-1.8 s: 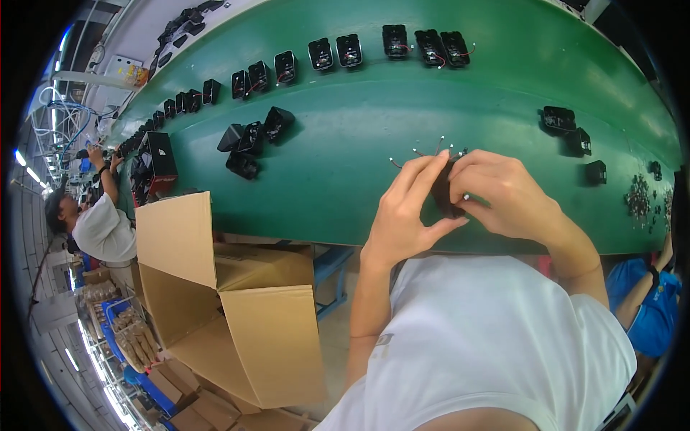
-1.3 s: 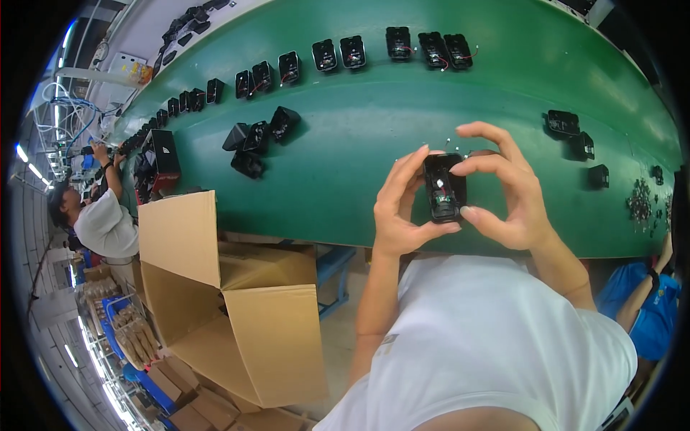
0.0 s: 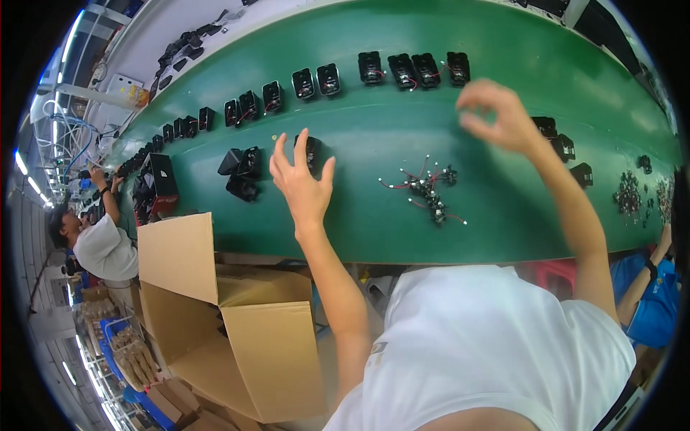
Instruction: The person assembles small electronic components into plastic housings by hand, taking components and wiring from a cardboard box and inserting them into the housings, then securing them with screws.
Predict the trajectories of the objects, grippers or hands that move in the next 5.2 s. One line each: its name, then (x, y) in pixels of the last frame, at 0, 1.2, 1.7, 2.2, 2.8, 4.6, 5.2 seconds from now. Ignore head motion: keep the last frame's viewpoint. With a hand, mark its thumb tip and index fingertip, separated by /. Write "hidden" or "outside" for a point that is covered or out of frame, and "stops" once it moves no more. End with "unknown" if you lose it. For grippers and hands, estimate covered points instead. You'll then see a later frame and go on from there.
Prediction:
black plastic housing: (313, 154) (430, 178) (437, 186) (441, 197) (451, 209) (454, 197) (454, 201)
small circuit board with wires: hidden (458, 173) (450, 195) (448, 210) (454, 224) hidden hidden
left hand: (326, 162)/(308, 132) (442, 212)/(410, 150) (451, 217)/(419, 150) (452, 218)/(430, 155) (466, 237)/(435, 179) (473, 216)/(445, 176) (470, 220)/(443, 178)
right hand: (465, 129)/(462, 107) (474, 185)/(472, 175) (464, 199)/(458, 194) (461, 208)/(454, 206) (476, 230)/(459, 217) (485, 205)/(455, 198) (480, 208)/(456, 199)

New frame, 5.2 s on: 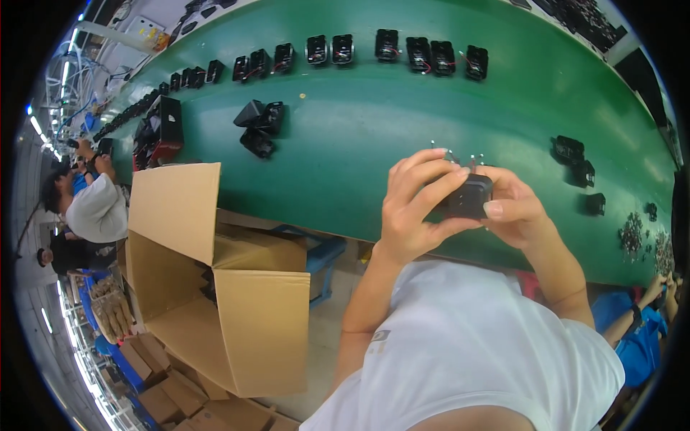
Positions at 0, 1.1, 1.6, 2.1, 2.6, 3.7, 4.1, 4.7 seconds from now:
black plastic housing: (465, 197) (506, 60) stops
black plastic housing: (257, 142) (308, 157) (419, 193) (438, 212) (435, 208) (468, 211) (466, 225) (480, 199)
small circuit board with wires: hidden (502, 170) (520, 158) (444, 222) (451, 221) hidden hidden hidden
left hand: (478, 220)/(462, 171) (333, 151)/(290, 144) (454, 229)/(401, 154) (472, 262)/(428, 163) (471, 254)/(424, 160) (495, 255)/(460, 168) (499, 259)/(469, 167) (487, 225)/(473, 159)
right hand: (492, 211)/(469, 196) (501, 178)/(502, 168) (524, 168)/(524, 159) (456, 233)/(458, 225) (464, 224)/(465, 220) (484, 224)/(478, 216) (480, 238)/(471, 220) (514, 202)/(480, 181)

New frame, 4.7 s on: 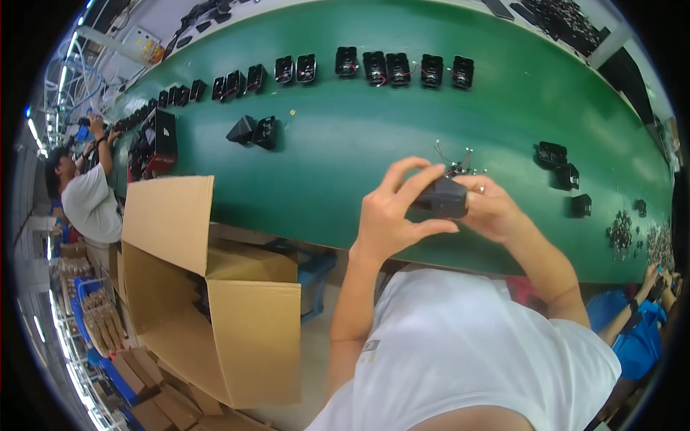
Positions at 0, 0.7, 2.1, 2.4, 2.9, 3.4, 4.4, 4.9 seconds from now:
black plastic housing: (440, 198) (474, 81) hidden (476, 63) stops
black plastic housing: (265, 133) (269, 143) (479, 184) (464, 232) (486, 234) (471, 219) stops
small circuit board with wires: hidden hidden hidden (497, 185) (500, 206) (478, 225) (484, 232) (479, 234)
left hand: (449, 222)/(428, 161) (283, 142)/(265, 130) (490, 177)/(485, 168) (478, 196)/(475, 204) (487, 190)/(496, 211) (451, 176)/(473, 189) (457, 169)/(482, 194) (467, 168)/(484, 196)
right hand: (468, 195)/(438, 181) (489, 115)/(489, 98) (496, 160)/(493, 158) (498, 199)/(492, 197) (508, 208)/(511, 200) (488, 226)/(491, 218) (483, 233)/(497, 223) (487, 235)/(486, 226)

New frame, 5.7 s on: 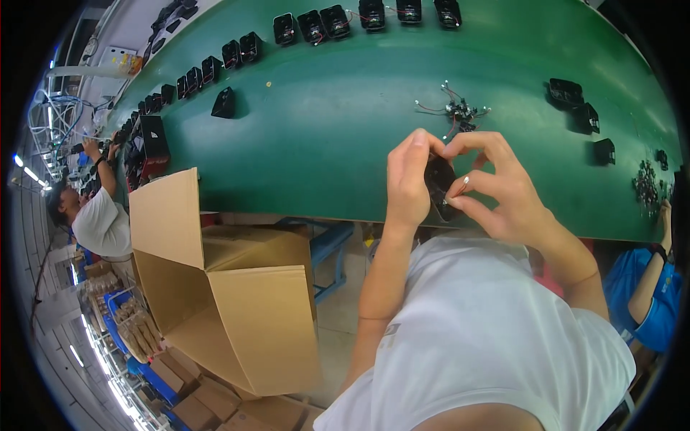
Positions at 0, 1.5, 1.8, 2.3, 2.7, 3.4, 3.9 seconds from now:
black plastic housing: (440, 186) (433, 190) (425, 189) (509, 77) (503, 94) (470, 15) (465, 11)
black plastic housing: (224, 103) (224, 103) (224, 103) (224, 103) (224, 103) (242, 99) (330, 61)
small circuit board with wires: (446, 200) (434, 201) (426, 207) hidden hidden hidden hidden
left hand: (414, 131)/(442, 156) (407, 134)/(428, 137) (402, 135)/(416, 135) (230, 142)/(197, 165) (190, 131)/(184, 148) (259, 98)/(241, 93) (339, 79)/(324, 58)
right hand: (460, 202)/(462, 192) (443, 200)/(443, 189) (448, 225)/(438, 200) (522, 101)/(523, 81) (504, 111)/(510, 96) (467, 40)/(470, 23) (489, 111)/(480, 93)

